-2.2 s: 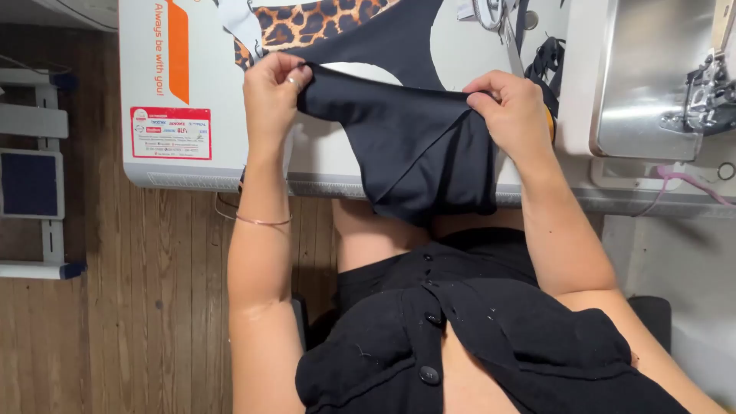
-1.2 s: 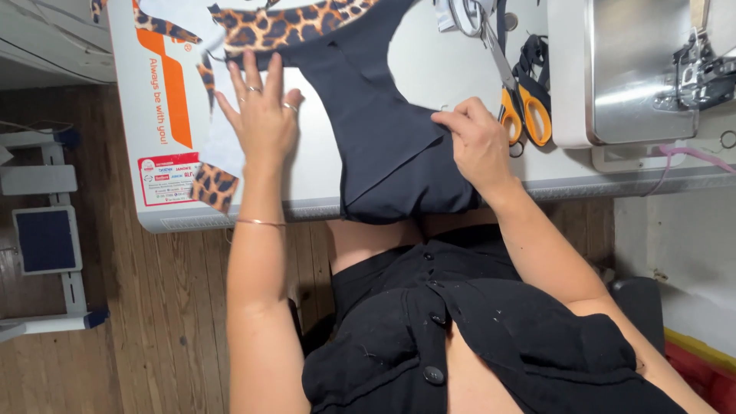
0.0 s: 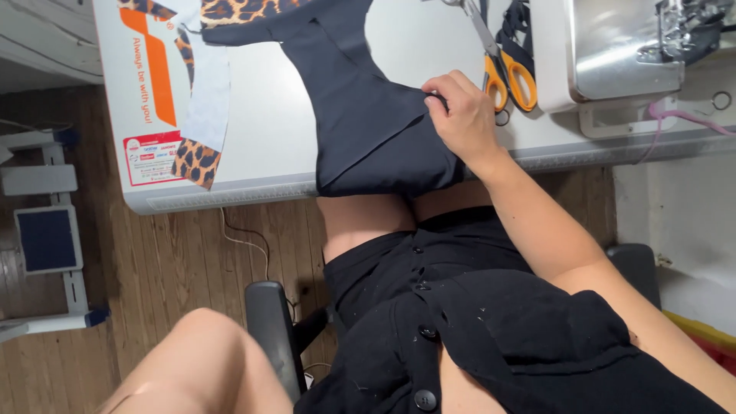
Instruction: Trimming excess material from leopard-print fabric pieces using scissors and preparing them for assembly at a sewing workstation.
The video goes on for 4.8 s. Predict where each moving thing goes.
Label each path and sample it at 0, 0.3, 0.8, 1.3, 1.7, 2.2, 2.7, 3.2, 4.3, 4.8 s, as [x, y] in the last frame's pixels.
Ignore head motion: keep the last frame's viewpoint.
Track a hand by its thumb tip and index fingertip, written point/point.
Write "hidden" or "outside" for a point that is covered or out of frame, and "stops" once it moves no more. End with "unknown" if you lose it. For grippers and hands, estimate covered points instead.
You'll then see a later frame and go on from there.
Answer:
plain black fabric panel: [377, 129] [371, 130] [380, 134] [375, 146] [362, 148] [361, 154] [359, 143] stops
left hand: [319, 181]/[333, 191] [356, 182]/[358, 148] [365, 160]/[363, 158] [350, 180]/[349, 173] [356, 206]/[364, 184] [331, 214]/[338, 198] [355, 175]/[352, 158] [340, 184]/[352, 164] [347, 175]/[352, 163] [352, 173]/[354, 164]
right hand: [433, 96]/[426, 92] [429, 94]/[430, 96] [434, 129]/[440, 125] [430, 156]/[437, 142] [418, 162]/[386, 136] [408, 165]/[384, 145] [396, 164]/[378, 165] [403, 158]/[387, 159] stops

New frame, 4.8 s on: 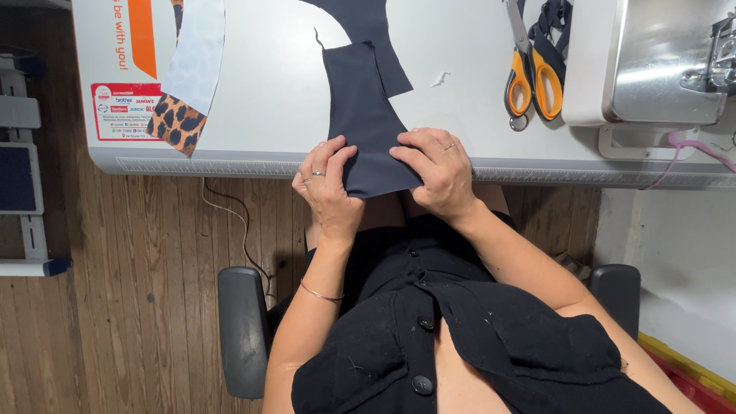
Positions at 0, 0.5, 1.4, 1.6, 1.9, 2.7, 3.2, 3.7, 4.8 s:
plain black fabric panel: [366, 128] [365, 127] [365, 127] [366, 127] [368, 130] [368, 162] [363, 171] [386, 179] [411, 184]
orange-handled scissors: [524, 47] [524, 47] [524, 47] [524, 47] [524, 47] [517, 61] [524, 84] [446, 141] [491, 114]
left hand: [353, 161]/[357, 151] [354, 160]/[356, 152] [354, 158]/[357, 150] [354, 159]/[357, 151] [371, 169]/[341, 129] [349, 126]/[348, 121] [322, 115]/[336, 113] [360, 124]/[368, 123] [401, 132]/[404, 127]
right hand: [409, 153]/[393, 153] [410, 154]/[391, 153] [413, 153]/[393, 153] [412, 153]/[393, 154] [414, 158]/[392, 155] [515, 99]/[522, 88] [513, 127]/[535, 88] [481, 185]/[461, 143] [474, 162]/[501, 114]

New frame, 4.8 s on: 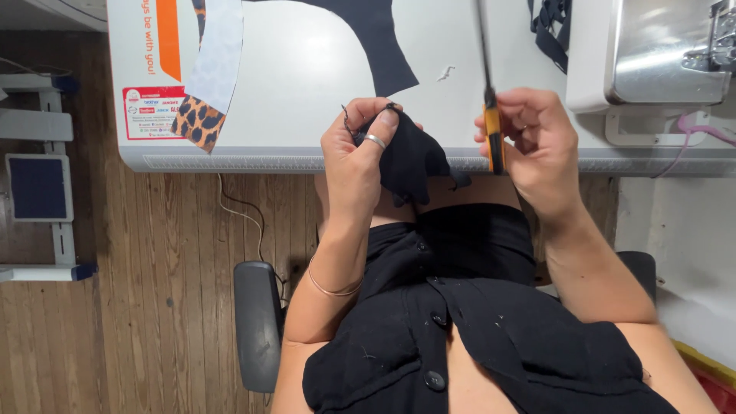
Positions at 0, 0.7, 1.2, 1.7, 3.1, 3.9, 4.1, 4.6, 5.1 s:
plain black fabric panel: [412, 161] [419, 191] [436, 226] [429, 203] [408, 200] [392, 202] [413, 238] [385, 214] [379, 205]
black fabric panel with leopard-print waistband: [370, 16] [370, 16] [370, 16] [370, 16] [370, 16] [370, 16] [367, 10] [354, 59] [354, 59]
orange-handled scissors: [490, 98] [476, 89] [500, 90] [491, 94] [488, 79] [485, 52] stops
left hand: [401, 111]/[404, 108] [416, 138]/[415, 130] [425, 217]/[433, 205] [417, 173]/[402, 196] [393, 171]/[397, 177] [373, 176]/[374, 185] [393, 215]/[385, 215] [362, 191]/[364, 191] [364, 181]/[368, 175]
right hand: [475, 145]/[498, 97] [440, 134]/[479, 102] [493, 124]/[508, 108] [487, 132]/[476, 119] [492, 111]/[478, 101] [482, 39]/[478, 14] [405, 106]/[390, 87] [406, 129]/[389, 120] [393, 119]/[375, 129]

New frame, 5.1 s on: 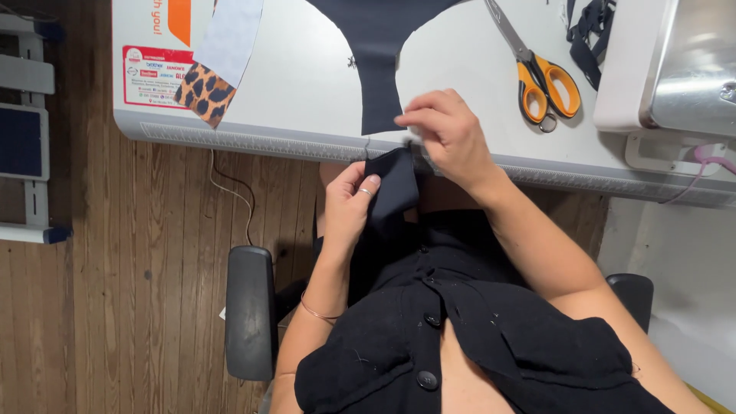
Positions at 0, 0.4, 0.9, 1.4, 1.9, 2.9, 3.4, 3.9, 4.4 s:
plain black fabric panel: [389, 201] [385, 191] [385, 190] [374, 228] [385, 228] [392, 230] [383, 230] [387, 232] [387, 224]
orange-handled scissors: [526, 56] [526, 56] [526, 56] [526, 56] [526, 56] [530, 61] [482, 192] [457, 187] [488, 136]
left hand: [377, 175]/[382, 169] [370, 166]/[376, 167] [361, 159]/[365, 158] [373, 167]/[380, 168] [378, 188]/[384, 194] [397, 186]/[396, 181] [389, 181]/[392, 177] [401, 185]/[407, 176] [397, 184]/[401, 180]
right hand: [418, 114]/[398, 122] [428, 133]/[416, 118] [404, 209]/[397, 209] [378, 256]/[354, 251] [428, 196]/[418, 209] [539, 100]/[556, 95] [528, 223]/[493, 183] [503, 205]/[467, 177] [512, 166]/[502, 150]

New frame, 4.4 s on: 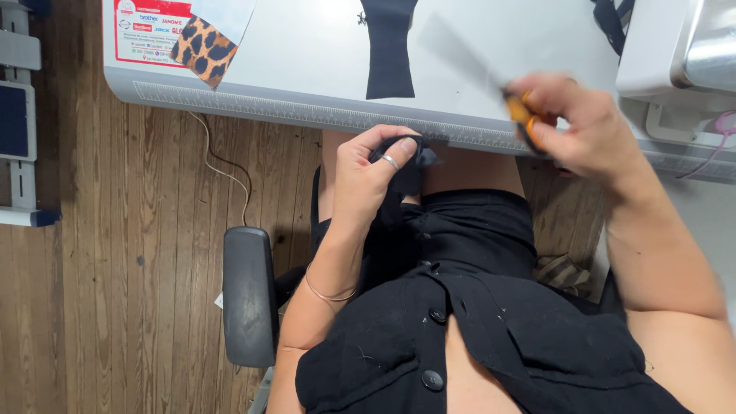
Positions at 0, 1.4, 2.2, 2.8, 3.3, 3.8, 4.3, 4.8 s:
plain black fabric panel: [400, 186] [396, 206] [409, 203] [403, 231] [403, 229] [389, 199] [390, 203] [378, 200]
orange-handled scissors: [508, 94] [539, 35] stops
left hand: [412, 143]/[416, 140] [397, 144]/[410, 141] [410, 153]/[418, 156] [426, 168]/[425, 175] [426, 181]/[432, 180] [384, 137]/[373, 139] [402, 152]/[397, 147] [366, 142]/[370, 142]
right hand: [533, 128]/[523, 109] [414, 141]/[416, 145] [435, 132]/[427, 132] [439, 113]/[434, 114] [426, 137]/[423, 149] [410, 179]/[407, 120] [420, 141]/[398, 124] [455, 128]/[440, 126]

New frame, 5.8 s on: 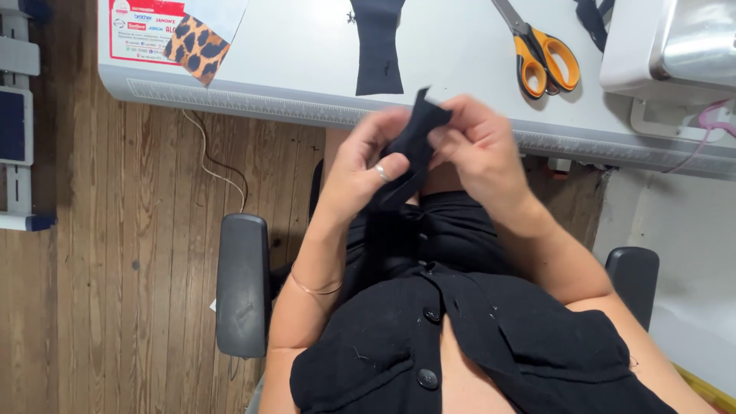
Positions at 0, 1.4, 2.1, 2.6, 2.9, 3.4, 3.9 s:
plain black fabric panel: [408, 155] [362, 81] outside outside outside [379, 2] [381, 4]
left hand: [417, 155]/[410, 115] [304, 33]/[296, 6] outside [334, 70]/[374, 38] [342, 68]/[364, 54] [346, 84]/[359, 83] [332, 122]/[332, 122]
right hand: [429, 131]/[427, 120] [426, 98]/[422, 54] unknown

